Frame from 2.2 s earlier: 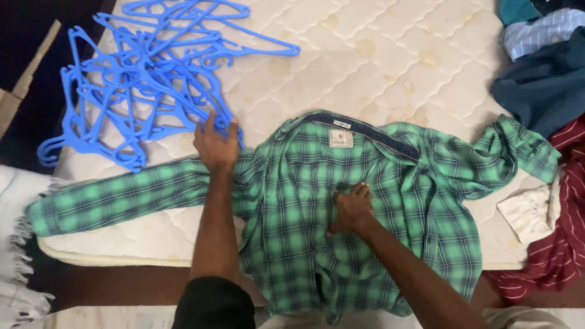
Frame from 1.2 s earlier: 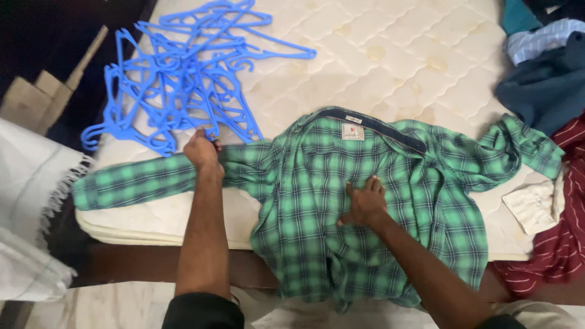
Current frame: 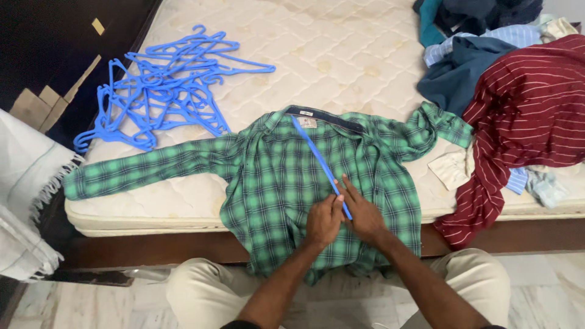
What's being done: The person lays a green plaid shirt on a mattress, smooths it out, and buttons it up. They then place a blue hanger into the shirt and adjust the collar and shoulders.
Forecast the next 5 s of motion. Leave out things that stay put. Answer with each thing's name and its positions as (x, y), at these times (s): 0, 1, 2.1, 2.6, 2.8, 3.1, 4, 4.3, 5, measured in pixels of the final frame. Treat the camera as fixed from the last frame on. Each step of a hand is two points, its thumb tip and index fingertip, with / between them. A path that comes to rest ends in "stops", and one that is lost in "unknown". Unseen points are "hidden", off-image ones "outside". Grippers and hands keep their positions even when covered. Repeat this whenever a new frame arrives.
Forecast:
blue plastic hanger: (320, 164) (346, 141) (324, 135) (325, 126) (321, 129) stops
left hand: (341, 197)/(340, 204) (276, 168)/(267, 151) (289, 158)/(285, 141) (272, 149)/(269, 146) (296, 166)/(288, 154) (310, 159)/(320, 150) (311, 164)/(317, 151) (304, 146)/(306, 133) (307, 153)/(306, 150)
right hand: (343, 213)/(335, 180) (404, 150)/(383, 153) (361, 146)/(360, 148) (361, 130)/(364, 132) (347, 140)/(358, 133) (350, 165)/(366, 140) (337, 185)/(333, 158) (332, 151)/(342, 130) (328, 151)/(329, 151)

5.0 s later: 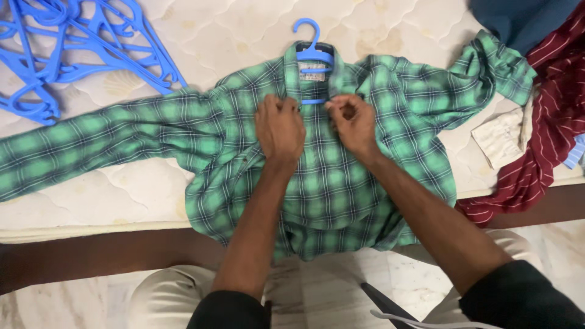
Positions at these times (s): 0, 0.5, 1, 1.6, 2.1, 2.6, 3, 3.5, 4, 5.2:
green plaid shirt: (315, 151) (317, 153) (317, 154) (317, 155) (317, 154) (318, 156) (317, 155) (318, 155) (321, 147) (315, 124)
blue plastic hanger: (313, 68) (313, 68) (313, 68) (313, 68) (313, 68) (313, 68) (313, 68) (313, 68) (319, 49) (309, 8)
left hand: (297, 112)/(295, 107) (300, 115)/(296, 114) (319, 109)/(317, 112) (319, 114)/(318, 114) (318, 112)/(318, 115) (321, 112)/(317, 112) (317, 111)/(317, 114) (316, 115)/(313, 111) (289, 112)/(287, 98) (306, 84)/(304, 77)
right hand: (328, 106)/(330, 106) (323, 119)/(323, 118) (329, 114)/(330, 116) (326, 117)/(329, 114) (332, 112)/(325, 114) (323, 119)/(322, 116) (323, 118)/(323, 116) (327, 120)/(328, 112) (354, 111)/(361, 85) (326, 84)/(332, 73)

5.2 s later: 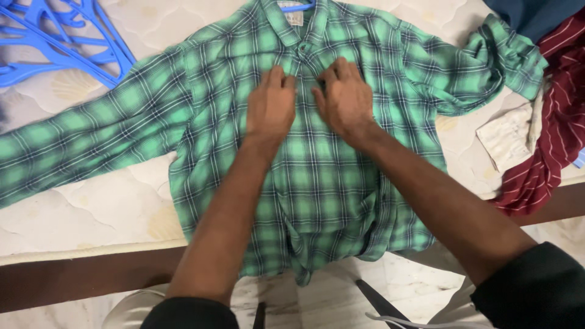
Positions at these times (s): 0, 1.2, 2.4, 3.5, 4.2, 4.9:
green plaid shirt: (306, 133) (304, 135) (305, 139) (306, 140) (306, 142) (301, 157)
left hand: (294, 90)/(291, 82) (296, 89)/(295, 96) (298, 96)/(297, 100) (297, 98)/(294, 99) (296, 99)/(298, 99) (138, 168)/(114, 174)
right hand: (316, 90)/(322, 77) (306, 93)/(306, 95) (308, 97)/(306, 98) (305, 105)/(305, 103) (311, 99)/(308, 99) (423, 125)/(447, 116)

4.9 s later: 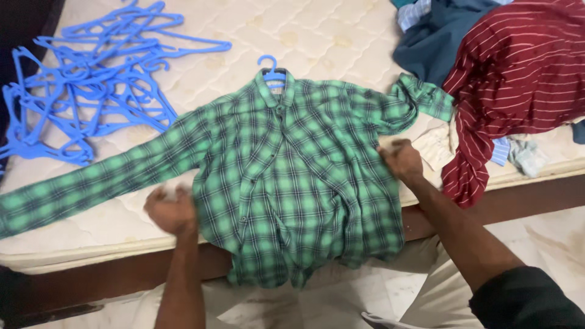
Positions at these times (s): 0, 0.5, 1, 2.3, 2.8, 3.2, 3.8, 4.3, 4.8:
green plaid shirt: (292, 174) (293, 182) (296, 173) (295, 149) (297, 150) (301, 150) (298, 147) stops
blue plastic hanger: (274, 81) (274, 81) (274, 81) (276, 66) (280, 59) (280, 59) (280, 59) (283, 53) (281, 50)
left hand: (180, 184)/(163, 189) (190, 206)/(186, 214) (174, 180)/(159, 178) (211, 98)/(204, 85) (238, 113)/(232, 95) (228, 105)/(220, 93) (210, 104)/(220, 96) (221, 98)/(219, 97) (231, 107)/(213, 86)
right hand: (379, 148)/(396, 141) (398, 160)/(404, 165) (396, 132)/(406, 128) (351, 85)/(354, 74) (324, 110)/(327, 86) (332, 104)/(335, 80) (326, 103)/(333, 75) (340, 96)/(346, 76) (349, 90)/(352, 69)

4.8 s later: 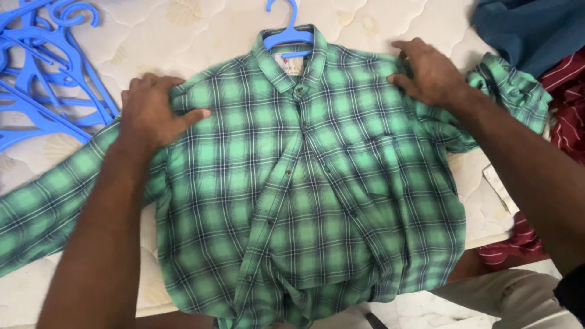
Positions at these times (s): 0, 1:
green plaid shirt: (307, 169) (312, 146)
blue plastic hanger: (290, 46) outside
left hand: (205, 114)/(174, 76) (161, 61)/(145, 22)
right hand: (389, 82)/(397, 45) (409, 31)/(427, 7)

